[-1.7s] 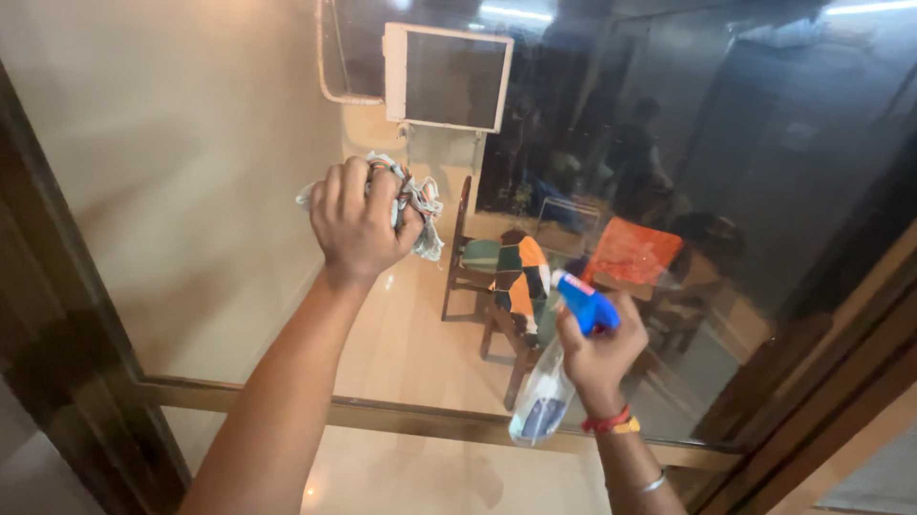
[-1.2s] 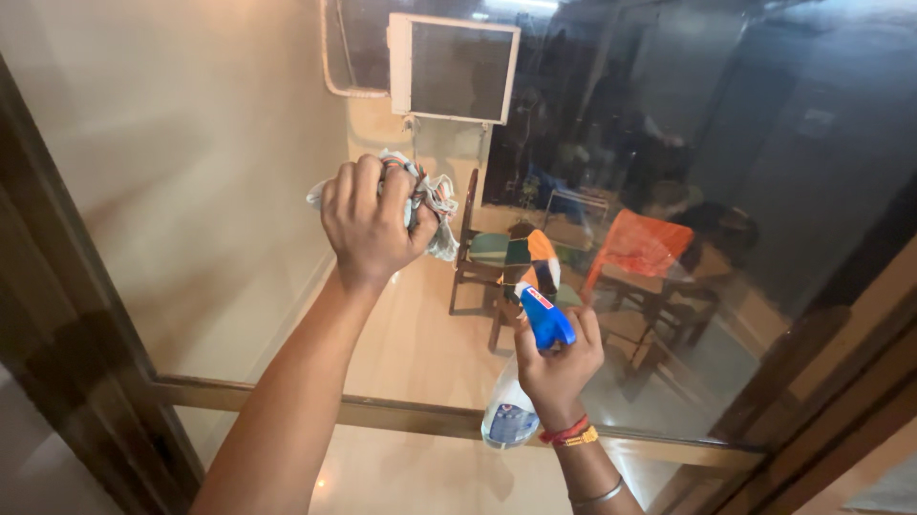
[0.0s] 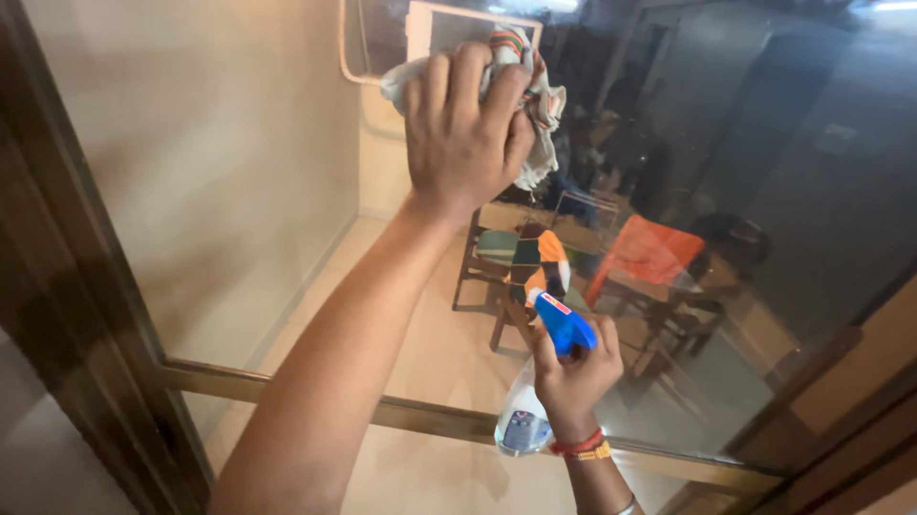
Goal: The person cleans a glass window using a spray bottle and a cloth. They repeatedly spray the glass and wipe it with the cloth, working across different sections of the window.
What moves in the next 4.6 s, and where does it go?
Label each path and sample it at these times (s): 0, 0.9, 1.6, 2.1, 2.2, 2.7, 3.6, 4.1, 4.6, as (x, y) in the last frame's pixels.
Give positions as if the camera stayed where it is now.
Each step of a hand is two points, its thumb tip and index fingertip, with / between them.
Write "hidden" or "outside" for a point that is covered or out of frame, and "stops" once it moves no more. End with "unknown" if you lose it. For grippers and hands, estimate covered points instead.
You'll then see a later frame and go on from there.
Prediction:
gray cloth with orange stripes: (490, 97) (489, 100) (454, 65) (381, 52) (372, 48) (113, 141) (620, 248) (510, 50) (455, 49)
clear spray bottle with blue nozzle: (542, 378) (552, 334) (549, 390) (546, 389) (546, 390) (551, 389) (564, 398) (642, 330) (573, 355)
left hand: (521, 112)/(518, 74) (521, 114)/(520, 65) (483, 82)/(475, 24) (399, 37)/(364, 10) (377, 35)/(327, 5) (132, 139)/(75, 89) (645, 275)/(662, 259) (535, 68)/(546, 4) (483, 59)/(479, 6)
right hand: (540, 322)/(559, 320) (568, 258)/(595, 254) (545, 327)/(574, 323) (546, 329)/(574, 323) (545, 329)/(573, 322) (565, 330)/(591, 332) (594, 341)/(619, 340) (673, 271)/(706, 271) (588, 304)/(620, 302)

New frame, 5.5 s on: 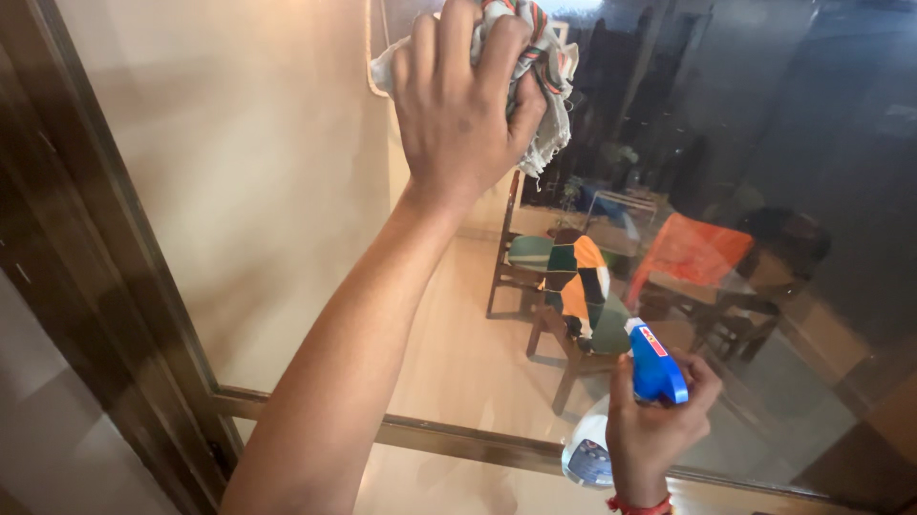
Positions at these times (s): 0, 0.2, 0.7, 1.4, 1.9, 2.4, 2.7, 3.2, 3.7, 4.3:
gray cloth with orange stripes: (494, 74) (496, 70) (487, 160) (473, 198) (487, 136) (581, 193) (542, 35) (630, 225) (704, 25) (740, 250)
clear spray bottle with blue nozzle: (625, 405) (625, 399) (645, 411) (644, 412) (639, 403) (648, 409) (649, 413) (649, 412) (643, 418) (656, 424)
left hand: (524, 75)/(518, 35) (523, 76)/(518, 33) (517, 165)/(509, 134) (502, 200)/(498, 169) (535, 180)/(544, 123) (597, 293)/(642, 215) (622, 139)/(627, 13) (651, 288)/(703, 244) (731, 134)/(799, 26) (711, 327)/(795, 290)
right hand: (622, 355)/(673, 355) (606, 365)/(645, 360) (610, 397)/(661, 395) (612, 399)/(661, 395) (607, 392)/(654, 392) (615, 398)/(656, 397) (614, 402)/(663, 395) (615, 399)/(663, 397) (609, 407)/(668, 396) (622, 412)/(667, 402)

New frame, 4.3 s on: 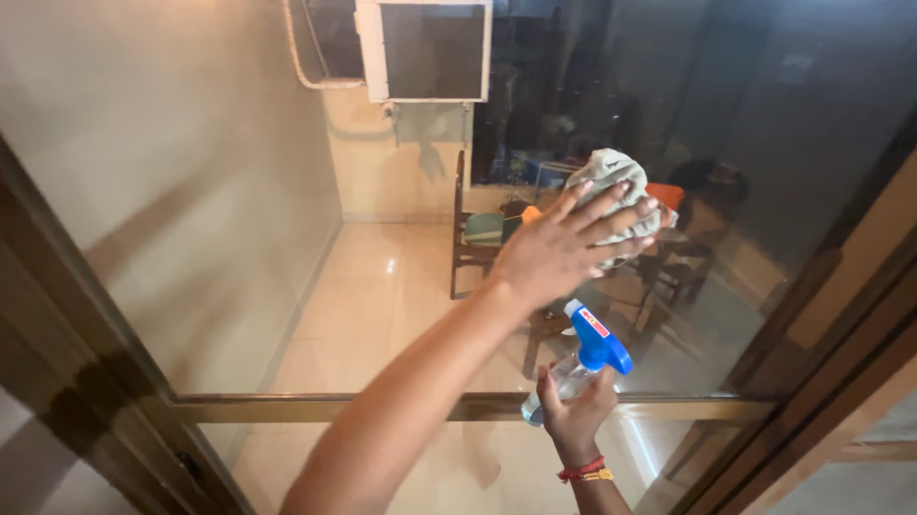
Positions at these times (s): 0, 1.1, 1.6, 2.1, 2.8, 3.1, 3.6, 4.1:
gray cloth with orange stripes: (616, 203) (686, 149) (637, 155) (510, 18) (593, 165) (515, 89) (571, 258) (616, 125)
clear spray bottle with blue nozzle: (573, 369) (584, 366) (583, 369) (584, 366) (585, 369) (586, 370) (594, 372) (596, 372)
left hand: (604, 275)/(661, 231) (640, 224)/(705, 209) (613, 212)/(642, 208) (535, 110)/(567, 39) (585, 237)/(624, 196) (557, 172)/(580, 104) (563, 312)/(604, 275) (626, 219)/(659, 157)
right hand: (543, 365)/(581, 348) (555, 361)/(590, 343) (555, 366)/(590, 340) (556, 364)/(592, 339) (557, 367)/(587, 349) (557, 368)/(589, 347) (565, 368)/(598, 347) (567, 368)/(597, 353)

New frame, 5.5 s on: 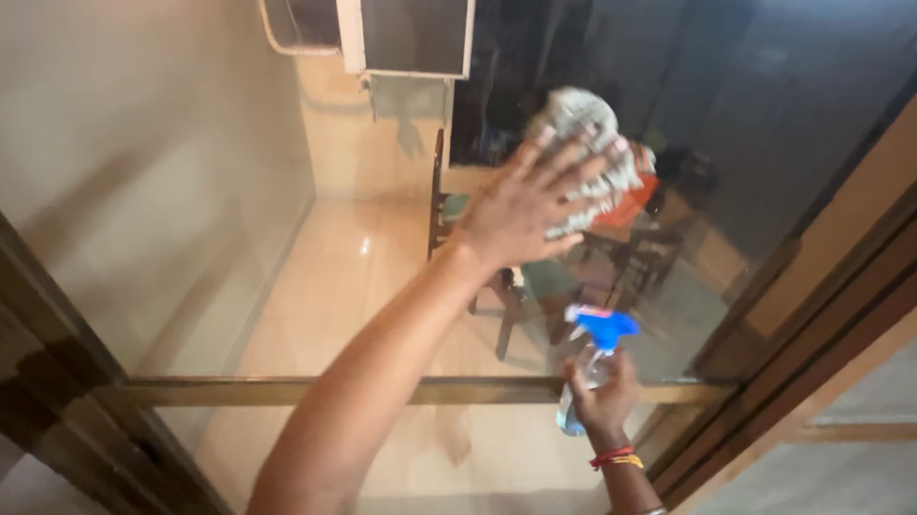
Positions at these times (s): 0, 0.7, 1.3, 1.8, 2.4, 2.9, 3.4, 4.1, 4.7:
gray cloth with orange stripes: (587, 154) outside outside outside (472, 193) outside (378, 121) (251, 14) outside
clear spray bottle with blue nozzle: (592, 366) (620, 310) (590, 323) (588, 346) (596, 352) (596, 347) (602, 350) (610, 350) (616, 353)
left hand: (585, 232)/(621, 176) outside (488, 22)/outside (484, 26)/outside (494, 256)/(524, 212) (441, 23)/outside (446, 188)/(438, 115) (303, 67)/outside (320, 18)/outside
right hand: (571, 357)/(600, 342) (593, 294)/(626, 298) (559, 313)/(605, 302) (555, 341)/(595, 337) (566, 342)/(609, 336) (564, 338)/(605, 334) (571, 342)/(612, 339) (578, 345)/(616, 337) (578, 343)/(620, 340)

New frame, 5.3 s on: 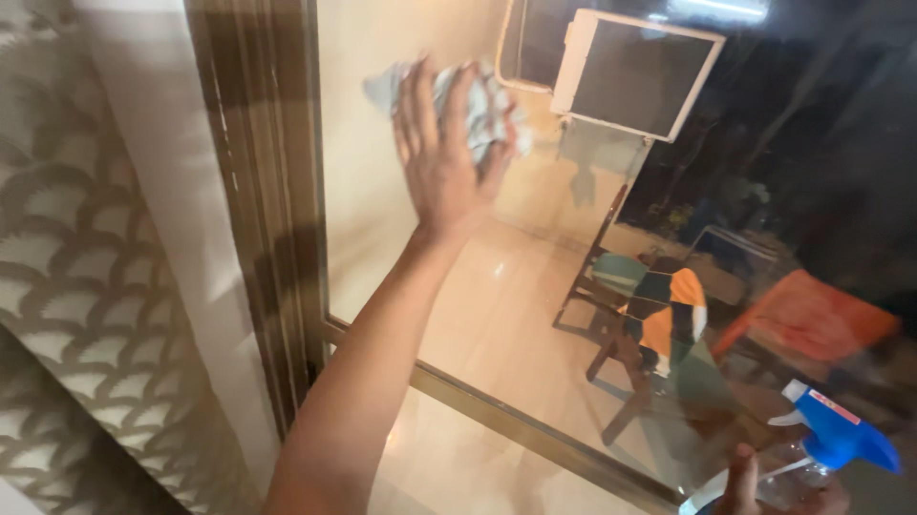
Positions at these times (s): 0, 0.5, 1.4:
gray cloth with orange stripes: (451, 112) (396, 113) (513, 79)
clear spray bottle with blue nozzle: (785, 466) (758, 453) (770, 457)
left hand: (500, 136)/(462, 66) (459, 136)/(405, 70) (571, 118)/(540, 32)
right hand: (742, 444)/(804, 455) (722, 436)/(769, 453) (728, 434)/(779, 451)

